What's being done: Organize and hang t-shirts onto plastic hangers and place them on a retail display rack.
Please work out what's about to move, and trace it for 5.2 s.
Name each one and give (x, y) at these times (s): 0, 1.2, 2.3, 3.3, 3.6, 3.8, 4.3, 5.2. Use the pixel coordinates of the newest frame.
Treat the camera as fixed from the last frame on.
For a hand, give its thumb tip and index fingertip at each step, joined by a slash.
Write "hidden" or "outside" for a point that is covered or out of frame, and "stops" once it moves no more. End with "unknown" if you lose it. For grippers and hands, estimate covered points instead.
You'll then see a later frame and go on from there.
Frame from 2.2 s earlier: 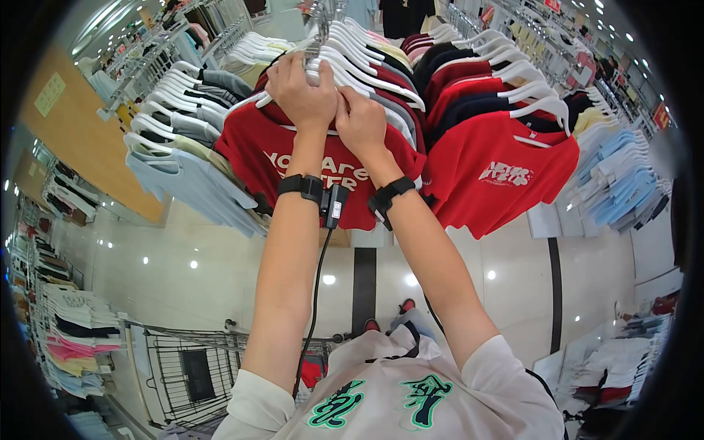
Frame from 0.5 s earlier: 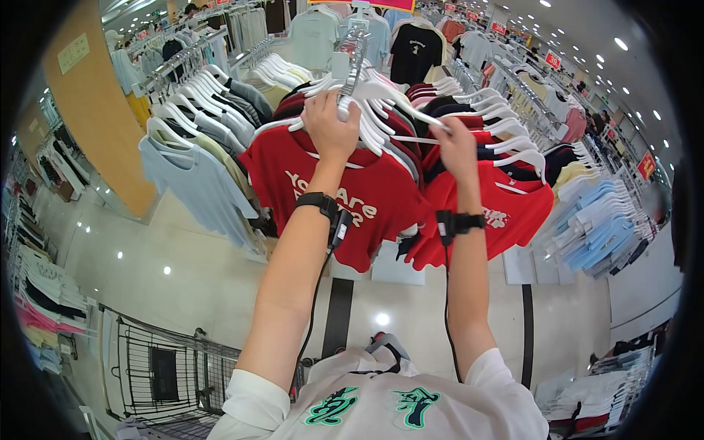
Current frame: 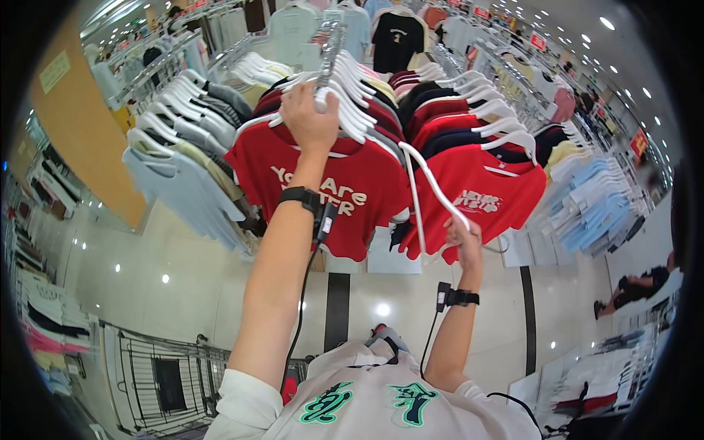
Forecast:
white plastic hanger: (445, 211) (423, 359) (434, 335) (421, 335) (399, 339) (383, 345) (388, 339) (397, 346)
bright red t-shirt: (289, 387) (289, 387) (289, 387) (289, 387) (289, 387) (289, 387) (289, 387) (265, 387)
left hand: (330, 92)/(314, 80) (328, 95)/(310, 84) (319, 92)/(300, 86) (238, 261)/(229, 253) (223, 374)/(227, 373) (222, 387)/(225, 384) (280, 392)/(278, 393) (252, 399)/(246, 400)
right hand: (456, 212)/(448, 222) (418, 363)/(423, 363) (447, 330)/(439, 336) (432, 311)/(422, 320) (403, 319)/(394, 329) (381, 313)/(374, 326) (390, 316)/(383, 328) (396, 323)/(390, 336)

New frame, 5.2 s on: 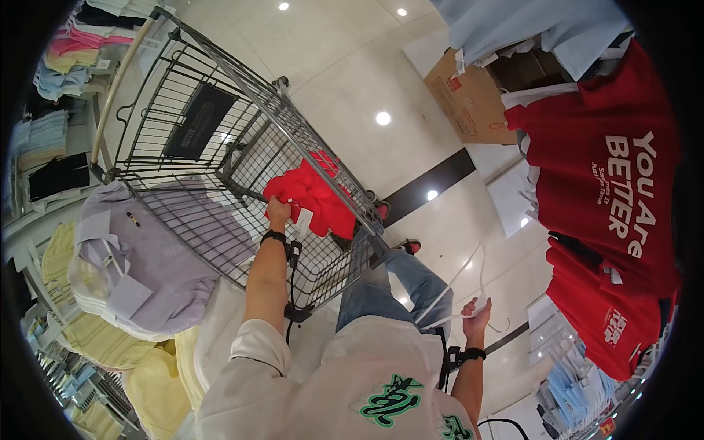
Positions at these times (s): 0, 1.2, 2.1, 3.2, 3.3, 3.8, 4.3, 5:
white plastic hanger: (469, 310) (507, 319) (537, 357) (566, 358) (561, 353) (596, 355) (592, 370) (597, 367)
bright red t-shirt: (312, 199) (450, 299) (555, 416) (562, 394) (564, 398) (580, 385) (579, 392) (580, 385)
left hand: (287, 201)/(279, 195) (464, 263)/(441, 236) (574, 384)/(573, 368) (577, 370)/(572, 360) (579, 374)/(573, 365) (560, 385)/(559, 377) (570, 377)/(587, 361) (580, 367)/(585, 359)
right hand: (491, 294)/(476, 298) (519, 319)/(503, 320) (540, 354)/(531, 350) (558, 363)/(559, 351) (553, 357)/(556, 347) (590, 357)/(592, 354) (581, 379)/(584, 373) (592, 388)/(585, 370)

